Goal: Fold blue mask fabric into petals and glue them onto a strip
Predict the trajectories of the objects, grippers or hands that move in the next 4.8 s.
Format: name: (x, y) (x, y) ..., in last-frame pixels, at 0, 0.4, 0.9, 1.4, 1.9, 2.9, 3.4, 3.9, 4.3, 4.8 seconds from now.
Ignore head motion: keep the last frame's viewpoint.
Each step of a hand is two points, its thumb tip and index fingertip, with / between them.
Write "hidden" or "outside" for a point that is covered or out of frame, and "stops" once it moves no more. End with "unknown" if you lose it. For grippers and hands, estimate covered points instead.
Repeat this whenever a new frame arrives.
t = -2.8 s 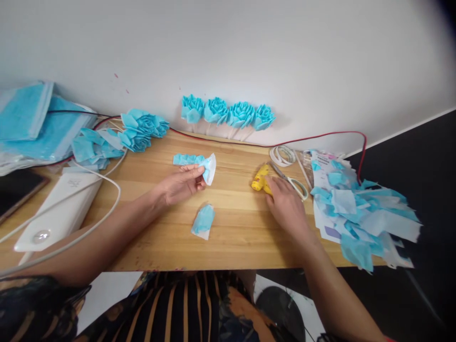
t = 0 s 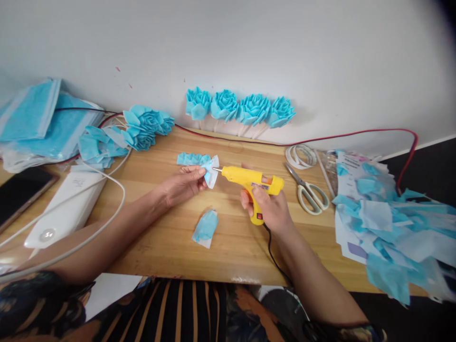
folded blue mask fabric petal: (211, 172) (208, 166) (209, 167) (209, 168) (209, 167) (215, 175) (217, 179) (217, 182) (216, 185) (216, 180)
yellow hot glue gun: (254, 184) (258, 185) (253, 188) (251, 187) (244, 194) (264, 203) (275, 209) stops
left hand: (208, 171)/(207, 178) (204, 164)/(204, 170) (205, 167)/(206, 173) (205, 167)/(205, 174) (206, 166)/(203, 174) (213, 173)/(207, 182) (218, 180)/(212, 187) (217, 178)/(212, 186) (218, 181)/(212, 188) (217, 178)/(210, 185)
right hand: (251, 185)/(235, 173) (257, 188)/(240, 171) (250, 189)/(233, 174) (245, 189)/(231, 175) (237, 203)/(229, 176) (233, 187)/(236, 154) (218, 179)/(221, 152) (219, 182)/(219, 153) (222, 176)/(220, 155) (212, 187)/(212, 160)

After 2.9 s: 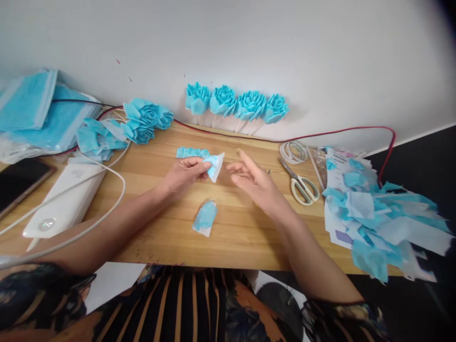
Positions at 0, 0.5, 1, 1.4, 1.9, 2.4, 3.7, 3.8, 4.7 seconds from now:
folded blue mask fabric petal: (214, 166) (216, 170) (216, 173) (215, 177) (215, 171) stops
yellow hot glue gun: (262, 192) (271, 196) stops
left hand: (213, 164)/(207, 173) (218, 170)/(211, 178) stops
right hand: (232, 177)/(234, 147) (217, 171)/(220, 146) (219, 173)/(218, 146) (221, 168)/(219, 148) (212, 178)/(211, 153) (215, 178)/(213, 152) (217, 173)/(217, 149) (217, 173)/(217, 149) (221, 171)/(218, 162)

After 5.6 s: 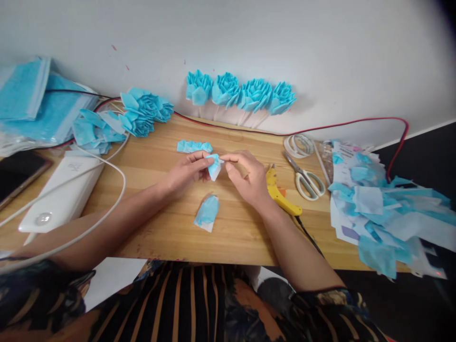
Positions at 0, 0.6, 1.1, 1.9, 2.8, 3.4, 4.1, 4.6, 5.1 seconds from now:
right hand: (227, 164)/(219, 162) (224, 165)/(226, 162) (222, 166)/(224, 150) (228, 163)/(225, 144) (219, 167)/(220, 163) (219, 167)/(222, 145) (216, 170)/(219, 147) stops

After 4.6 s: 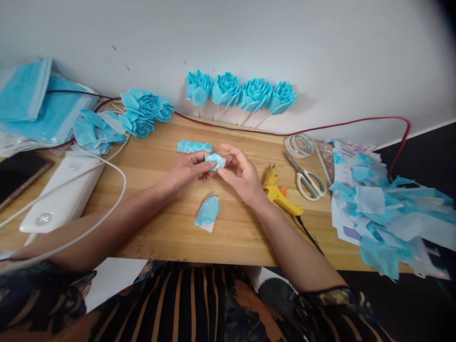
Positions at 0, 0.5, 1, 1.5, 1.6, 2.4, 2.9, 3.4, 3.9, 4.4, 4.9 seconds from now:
left hand: (220, 164)/(213, 167) (221, 167)/(216, 170) (221, 165)/(214, 169) (224, 169)/(215, 171) (224, 170)/(216, 171) (225, 173)/(217, 171) (216, 165)/(209, 168) (219, 170)/(211, 173) (221, 166)/(213, 170) (218, 163)/(210, 169) (219, 161)/(209, 170)
right hand: (217, 169)/(219, 147) (219, 169)/(220, 148) (220, 169)/(220, 147) (219, 170)/(218, 149) (219, 170)/(218, 149) (222, 166)/(224, 142) (224, 164)/(225, 142) (223, 168)/(222, 143) (226, 165)/(226, 142) (233, 157)/(231, 140) (262, 146)/(254, 136)

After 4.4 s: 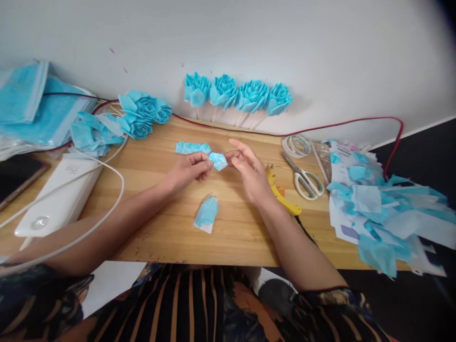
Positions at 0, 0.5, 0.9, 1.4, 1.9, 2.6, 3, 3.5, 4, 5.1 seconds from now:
folded blue mask fabric petal: (218, 161) (219, 160) (220, 162) (222, 165) (205, 147) (206, 146) (216, 145) (215, 152) (216, 149) (207, 185)
yellow hot glue gun: (276, 191) (276, 191) (270, 191) (269, 190) (340, 172) (266, 158) (263, 157) (261, 159) (261, 158) (236, 155)
left hand: (216, 164)/(209, 170) (217, 162)/(208, 171) (217, 164)/(208, 172) (218, 165)/(210, 173) (200, 142)/(194, 153) (200, 141)/(199, 149) (213, 137)/(209, 146) (215, 144)/(209, 153) (214, 141)/(207, 149) (207, 177)/(202, 183)
right hand: (231, 158)/(229, 141) (259, 147)/(251, 137) (276, 202)/(276, 184) (272, 200)/(273, 183) (340, 178)/(313, 172) (259, 158)/(249, 166) (257, 157)/(247, 167) (255, 157)/(245, 166) (255, 157)/(246, 167) (229, 158)/(233, 174)

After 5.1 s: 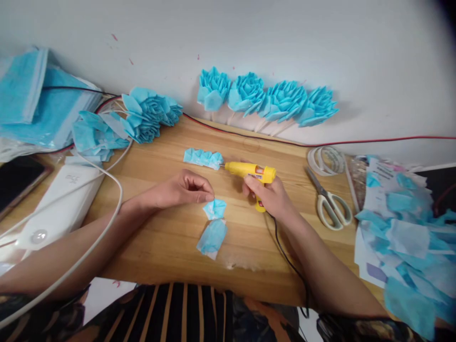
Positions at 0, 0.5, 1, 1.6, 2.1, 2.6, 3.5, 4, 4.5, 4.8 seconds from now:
folded blue mask fabric petal: (214, 209) (214, 209) (215, 210) (215, 209) (214, 209) (214, 208) (225, 190) (227, 166) stops
yellow hot glue gun: (253, 176) (256, 171) (253, 168) (254, 178) (248, 178) (246, 192) (302, 190) stops
left hand: (215, 201)/(209, 205) (216, 203)/(210, 206) (214, 202)/(210, 205) (214, 203)/(208, 206) (215, 203)/(209, 206) (214, 200)/(209, 203) (220, 184)/(215, 189) (208, 174)/(213, 176) (207, 174)/(215, 165) (206, 174)/(215, 167)
right hand: (243, 176)/(246, 192) (246, 170)/(250, 191) (242, 171)/(248, 189) (243, 184)/(246, 193) (238, 185)/(238, 189) (239, 207)/(231, 170) (233, 187)/(232, 191) (232, 162)/(234, 171) stops

